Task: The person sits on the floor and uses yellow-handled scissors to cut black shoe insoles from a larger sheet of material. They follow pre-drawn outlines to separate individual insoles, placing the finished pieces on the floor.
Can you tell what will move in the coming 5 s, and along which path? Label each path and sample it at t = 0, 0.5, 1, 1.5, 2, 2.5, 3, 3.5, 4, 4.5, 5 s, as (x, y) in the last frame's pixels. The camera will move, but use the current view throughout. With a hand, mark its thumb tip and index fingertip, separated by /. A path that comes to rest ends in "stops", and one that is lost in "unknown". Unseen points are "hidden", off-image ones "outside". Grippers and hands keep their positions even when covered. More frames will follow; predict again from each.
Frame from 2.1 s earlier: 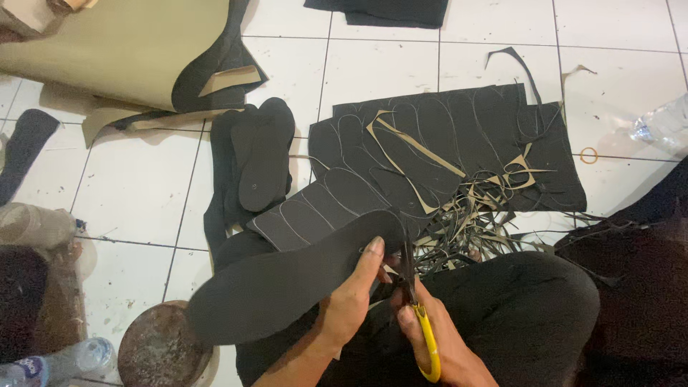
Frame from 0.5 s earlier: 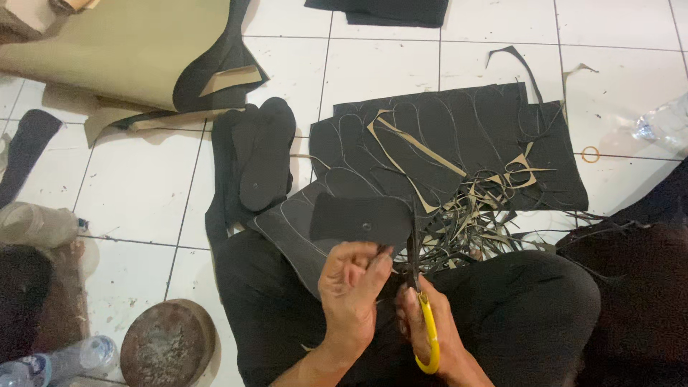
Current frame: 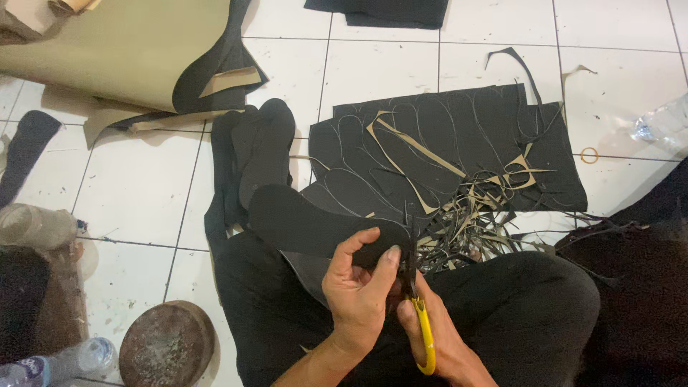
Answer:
yellow-handled scissors: (416, 297) (423, 298) (426, 301) (423, 306) (428, 310) (430, 312) (429, 311) (431, 313) (425, 310) (437, 302) (458, 275)
black shoe insole: (326, 228) (333, 224) (330, 207) (332, 201) (329, 193) (332, 193) (335, 194) (340, 194) (350, 198) (356, 200) (258, 161)
left hand: (394, 254)/(381, 236) (391, 256)/(378, 234) (380, 252)/(362, 221) (383, 248)/(361, 221) (379, 251)/(361, 218) (375, 257)/(358, 222) (377, 260)/(363, 224) (379, 264)/(368, 228) (383, 266)/(379, 233) (386, 270)/(380, 228) (273, 212)/(264, 187)
right hand: (402, 303)/(385, 268) (413, 303)/(404, 310) (410, 298)/(398, 296) (406, 308)/(396, 303) (415, 315)/(421, 322) (417, 319)/(428, 327) (417, 322)/(427, 331) (417, 318)/(430, 328) (412, 320)/(404, 319) (428, 304)/(429, 320) (456, 274)/(437, 293)

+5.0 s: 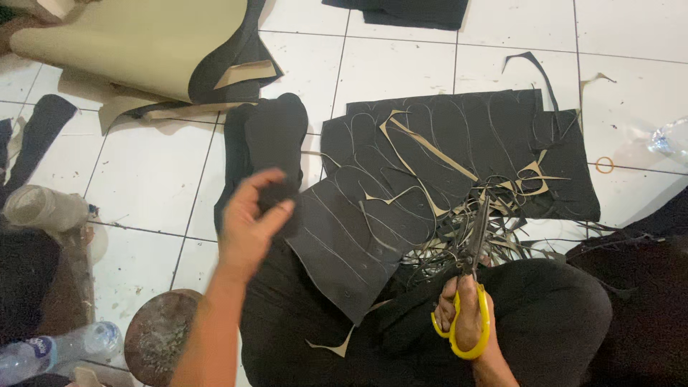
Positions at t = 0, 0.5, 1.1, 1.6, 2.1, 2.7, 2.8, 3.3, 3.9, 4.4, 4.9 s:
yellow-handled scissors: (469, 277) (460, 271) (472, 285) (483, 286) (445, 312) (428, 324) (427, 325) (429, 324) (431, 327) (421, 331) (419, 332)
small black sheet with insole outlines: (353, 234) (353, 234) (391, 216) (619, 162) (438, 197) (414, 195) (415, 196) (412, 208) (410, 211) (401, 226) (401, 225)
left hand: (289, 206)/(280, 180) (327, 276)/(324, 246) (353, 243)/(373, 205) (463, 177)/(548, 128) (369, 207)/(360, 163) (384, 232)/(372, 182) (383, 233)/(370, 183) (384, 256)/(375, 207) (378, 255)/(369, 208) (369, 255)/(360, 202) (364, 254)/(365, 205)
right hand: (467, 277)/(447, 295) (459, 270)/(438, 289) (467, 281)/(443, 296) (473, 280)/(455, 300) (438, 319)/(426, 314) (422, 336)/(411, 347) (418, 333)/(413, 352) (423, 333)/(402, 334) (419, 328)/(428, 351) (425, 341)/(408, 316) (417, 341)/(415, 360)

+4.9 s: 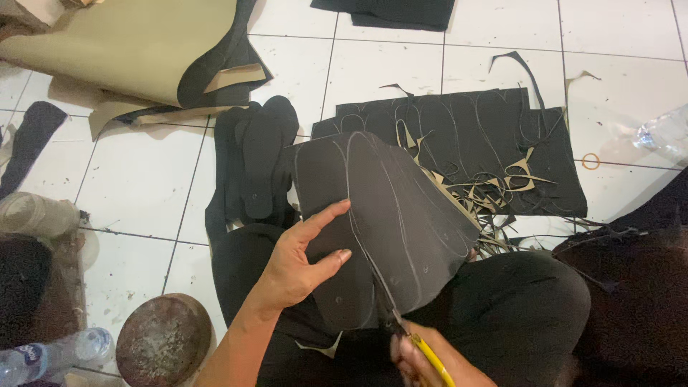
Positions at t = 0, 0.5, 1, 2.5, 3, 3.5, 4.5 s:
yellow-handled scissors: (404, 331) (398, 323) (387, 330) hidden (387, 314) (371, 307) (390, 322)
small black sheet with insole outlines: (382, 226) (384, 235) (373, 244) (367, 236) (373, 233) (394, 206) (394, 206)
black insole piece with white outline: hidden hidden hidden hidden hidden (324, 302) (292, 196)
left hand: (347, 255)/(347, 207) (352, 265)/(351, 211) (326, 238)/(318, 191) (332, 257)/(327, 216) (338, 270)/(335, 240) (312, 266)/(308, 244) (340, 242)/(312, 208)
right hand: (402, 341)/(401, 360) (404, 345)/(395, 306) (390, 350)/(382, 318) unknown

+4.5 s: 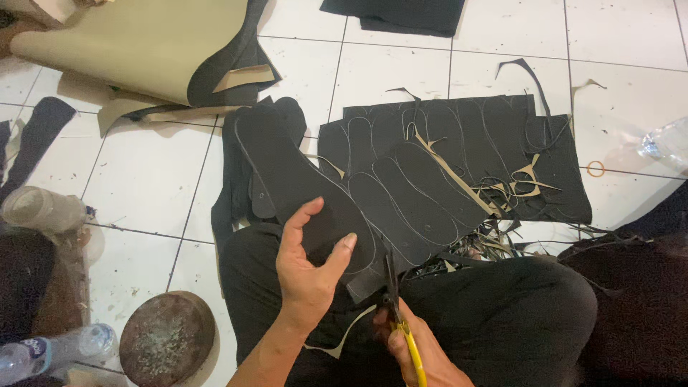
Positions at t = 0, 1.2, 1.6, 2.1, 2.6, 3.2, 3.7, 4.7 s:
yellow-handled scissors: (399, 320) (410, 311) (412, 310) (408, 308) (412, 308) (408, 308) (413, 309) (420, 309)
black insole piece with white outline: (305, 193) (336, 201) (337, 203) (340, 202) (351, 215) (352, 214) (355, 220) (376, 254)
left hand: (351, 240)/(324, 206) (372, 263)/(354, 224) (374, 265)/(358, 223) (356, 257)/(350, 217) (367, 266)/(361, 225) (364, 266)/(359, 224) (367, 270)/(362, 227) (371, 257)/(373, 210)
right hand: (395, 334)/(375, 328) (398, 319)/(372, 284) (402, 310)/(377, 300) (394, 313)/(372, 295) (397, 306)/(374, 281) (392, 313)/(373, 275) (399, 310)/(373, 292) (403, 306)/(379, 292)

